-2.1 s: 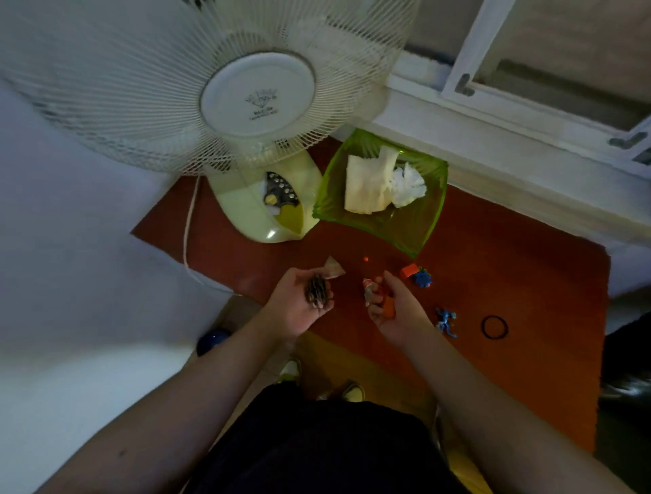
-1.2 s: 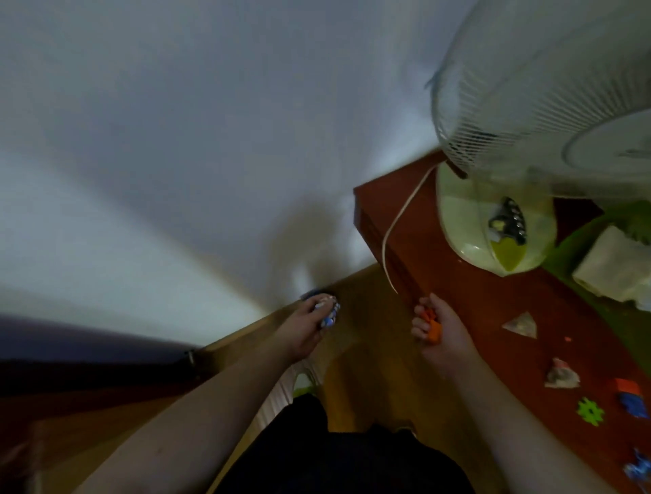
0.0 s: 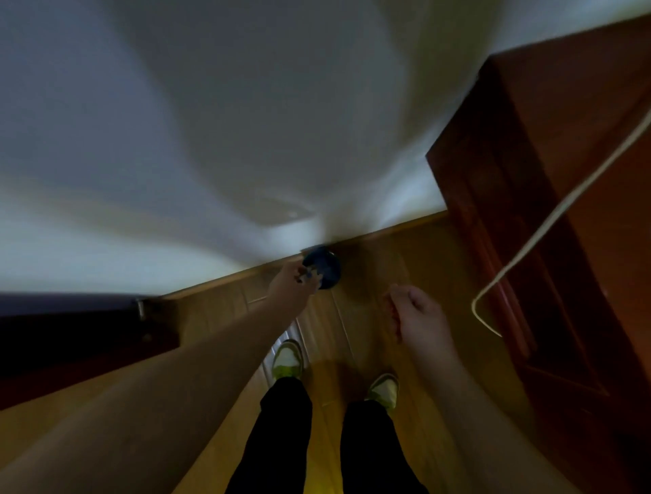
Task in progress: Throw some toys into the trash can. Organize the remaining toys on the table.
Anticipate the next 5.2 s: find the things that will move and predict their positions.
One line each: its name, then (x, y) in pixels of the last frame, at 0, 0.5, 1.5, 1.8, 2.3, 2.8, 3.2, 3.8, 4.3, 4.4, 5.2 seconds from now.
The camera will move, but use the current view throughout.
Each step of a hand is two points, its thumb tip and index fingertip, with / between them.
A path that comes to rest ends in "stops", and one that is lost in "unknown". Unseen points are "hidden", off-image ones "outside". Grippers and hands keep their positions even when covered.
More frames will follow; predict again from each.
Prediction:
left hand: (316, 278)/(315, 288) (319, 274)/(317, 272) (420, 324)/(416, 333) (637, 414)/(580, 458) outside outside outside outside outside outside outside
right hand: (394, 284)/(380, 300) (407, 296)/(395, 306) (518, 360)/(502, 418) outside outside outside outside outside outside outside outside

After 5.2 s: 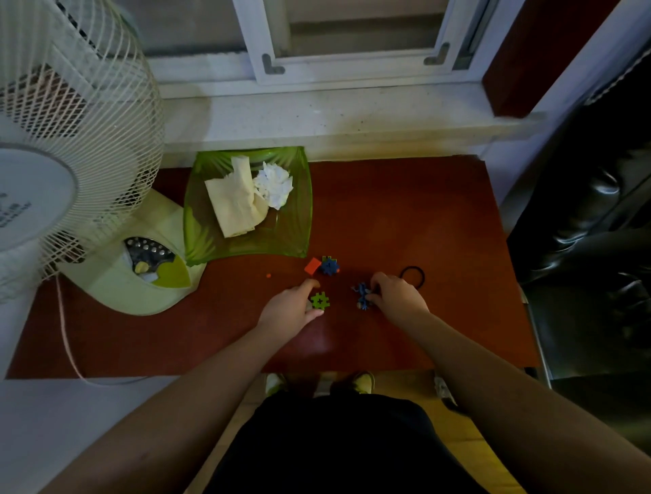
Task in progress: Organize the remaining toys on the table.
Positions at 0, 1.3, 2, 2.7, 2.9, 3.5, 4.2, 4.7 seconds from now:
orange toy pieces: hidden (388, 310) hidden hidden hidden (391, 301) (378, 301) (370, 311)
pink-and-white pyramid sachet: hidden hidden (299, 309) (293, 307) (296, 304) (303, 302) (340, 287) (354, 297)
green gear-shaped piece: (319, 300) (316, 301) (310, 303) (304, 301) (309, 298) (316, 297) (358, 278) (368, 293)
blue toy figure: (362, 295) (360, 293) (359, 284) (361, 286) (362, 287) (371, 280) (369, 279) (378, 282)
left hand: (323, 308)/(318, 281) (318, 309)/(311, 291) (313, 309)/(304, 294) (307, 307)/(299, 292) (312, 305)/(303, 289) (321, 304)/(310, 290) (361, 287)/(353, 266) (372, 299)/(369, 270)
right hand: (368, 293)/(374, 287) (380, 286)/(378, 291) (349, 281)/(354, 275) (352, 284)/(357, 280) (369, 270)/(365, 276) (382, 283)/(384, 283) (369, 285)/(357, 274) (377, 263)/(355, 272)

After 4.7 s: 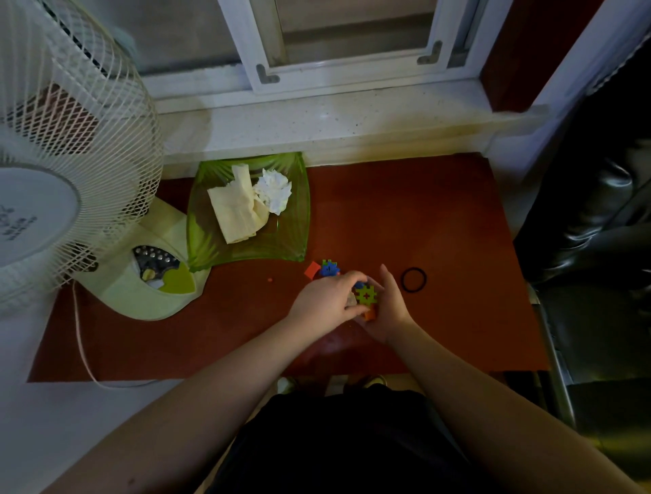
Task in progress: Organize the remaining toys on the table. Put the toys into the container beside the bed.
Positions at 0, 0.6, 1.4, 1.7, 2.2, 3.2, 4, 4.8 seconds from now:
orange toy pieces: (369, 314) (402, 311) (417, 341) (423, 394) outside outside outside outside
pink-and-white pyramid sachet: (351, 299) (290, 304) hidden hidden hidden outside outside outside
green gear-shaped piece: (366, 295) (403, 296) (418, 323) (428, 376) outside outside outside outside
blue toy figure: (377, 284) (388, 288) (406, 314) (419, 365) outside outside outside outside
left hand: (369, 302)/(366, 272) (307, 295)/(302, 307) (312, 310)/(300, 331) (322, 330)/(315, 344) (372, 416)/(364, 434) outside outside outside
right hand: (376, 265)/(354, 275) (392, 271)/(390, 285) (413, 296)/(404, 309) (434, 344)/(417, 360) outside outside outside outside

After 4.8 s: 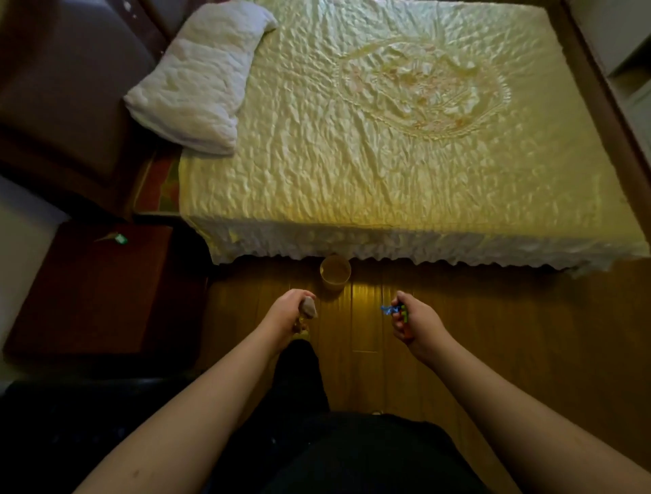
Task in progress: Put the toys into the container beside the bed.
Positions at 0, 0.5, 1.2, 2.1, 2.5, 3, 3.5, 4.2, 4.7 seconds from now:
orange toy pieces: (406, 330) (385, 255) (398, 262) (408, 286) (439, 281) (517, 349) outside hidden hidden
pink-and-white pyramid sachet: (308, 307) (311, 234) (333, 250) (345, 259) (345, 259) hidden hidden hidden hidden
green gear-shaped piece: (404, 314) (387, 253) (402, 266) (412, 290) (443, 284) (522, 348) outside outside outside
blue toy figure: (392, 309) (378, 239) (394, 251) (405, 275) (437, 265) (526, 326) outside outside outside
left hand: (304, 297)/(316, 300) (313, 226)/(320, 228) (339, 251)/(339, 244) (328, 253)/(325, 253) (350, 245)/(354, 248) (453, 274)/(450, 284) outside/(628, 464) outside outside
right hand: (398, 294)/(390, 305) (388, 228)/(379, 232) (403, 241)/(394, 246) (415, 265)/(406, 268) (451, 258)/(442, 260) (548, 325)/(532, 324) outside outside outside

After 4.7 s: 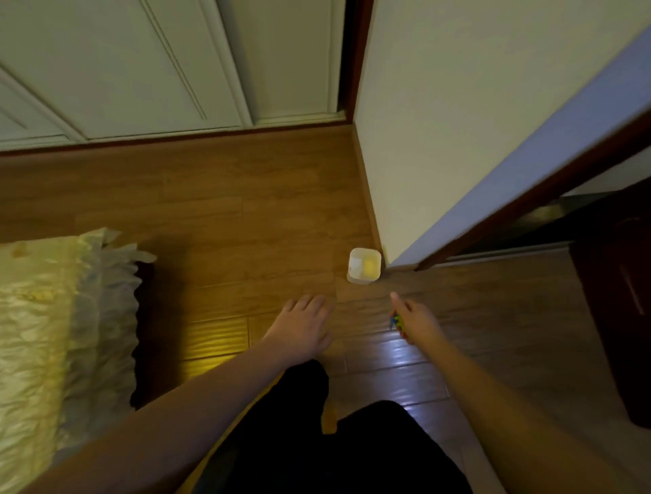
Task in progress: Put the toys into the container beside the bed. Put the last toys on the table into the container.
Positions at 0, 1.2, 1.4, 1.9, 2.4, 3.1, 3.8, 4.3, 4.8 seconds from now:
orange toy pieces: hidden (364, 277) (362, 271) (355, 252) (355, 252) hidden hidden hidden hidden
green gear-shaped piece: (398, 324) (363, 277) (362, 275) (362, 275) (362, 275) hidden hidden hidden hidden
blue toy figure: (393, 322) (361, 265) (359, 260) (359, 260) (359, 260) hidden hidden hidden hidden
left hand: (333, 331)/(331, 299) (330, 290)/(332, 277) (330, 287)/(333, 273) (340, 279)/(341, 260) (343, 281)/(345, 250) (477, 325)/(500, 291) outside outside outside
right hand: (393, 293)/(390, 316) (359, 267)/(360, 268) (359, 269)/(363, 265) (365, 266)/(368, 258) (373, 270)/(382, 248) (518, 336)/(537, 322) outside outside outside

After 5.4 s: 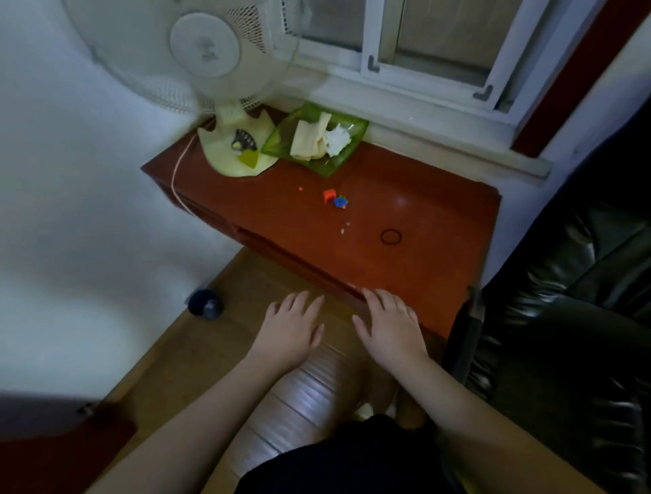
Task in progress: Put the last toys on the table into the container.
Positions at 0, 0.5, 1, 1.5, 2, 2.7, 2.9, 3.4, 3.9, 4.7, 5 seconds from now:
left hand: (325, 322)/(321, 292) (327, 257)/(325, 236) (298, 209)/(303, 197) (303, 199)/(303, 189) (302, 203)/(305, 201) (324, 245)/(321, 248) (326, 240)/(323, 246) (351, 224)/(353, 221) (319, 210)/(320, 212) (314, 199)/(314, 197) (329, 206)/(333, 187)
right hand: (355, 311)/(367, 284) (356, 244)/(364, 226) (332, 233)/(348, 218) (356, 235)/(353, 228) (362, 212)/(362, 208) (339, 223)/(346, 233) (349, 236)/(351, 241) (357, 223)/(341, 222) (341, 213)/(351, 205) (357, 205)/(352, 213) (364, 209)/(356, 210)

